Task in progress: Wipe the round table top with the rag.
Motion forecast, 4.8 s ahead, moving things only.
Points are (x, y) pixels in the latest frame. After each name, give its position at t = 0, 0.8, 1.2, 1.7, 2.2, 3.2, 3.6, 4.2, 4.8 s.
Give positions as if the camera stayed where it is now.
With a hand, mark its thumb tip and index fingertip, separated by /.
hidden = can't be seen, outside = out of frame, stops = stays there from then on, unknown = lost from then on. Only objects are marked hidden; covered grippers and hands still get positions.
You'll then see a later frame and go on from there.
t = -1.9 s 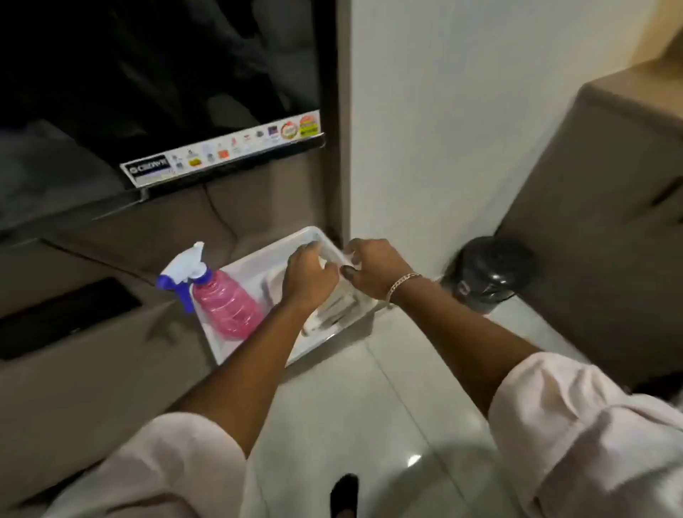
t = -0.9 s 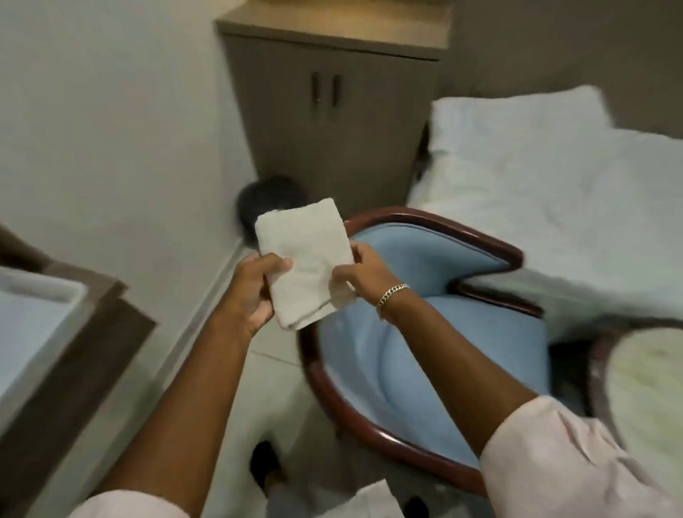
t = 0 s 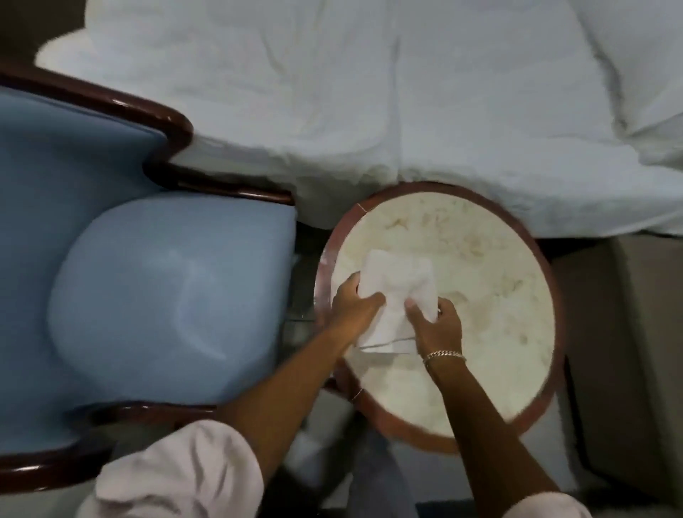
white folded rag: (397, 299) (368, 223) (332, 265) (356, 235) (348, 304) (412, 333) (412, 282) (413, 218) (425, 282)
left hand: (383, 295)/(376, 277) (385, 328)/(359, 305) (384, 326)/(359, 305) (380, 324)/(357, 305) (375, 294)/(353, 275) (353, 278)/(359, 269) unknown
right hand: (405, 299)/(420, 299) (360, 238)/(358, 208) (337, 282)/(314, 260) (349, 253)/(342, 224) (383, 260)/(383, 230) (378, 330)/(379, 296) unknown

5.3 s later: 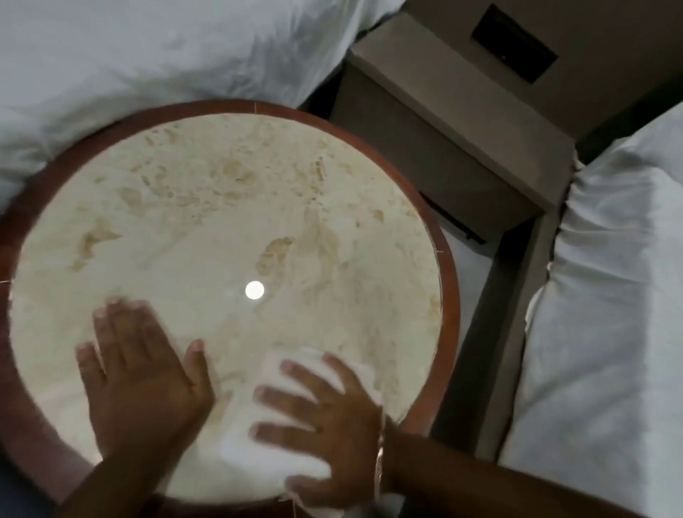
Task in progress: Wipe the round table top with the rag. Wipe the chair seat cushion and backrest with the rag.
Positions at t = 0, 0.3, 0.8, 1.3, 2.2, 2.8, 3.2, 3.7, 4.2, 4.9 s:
white folded rag: (299, 422) (426, 309) (151, 504) outside outside outside hidden hidden hidden hidden
left hand: (189, 349)/(131, 308) (192, 346)/(131, 300) outside unknown
right hand: (283, 466)/(253, 412) (394, 312)/(426, 272) outside/(91, 515) outside outside outside unknown

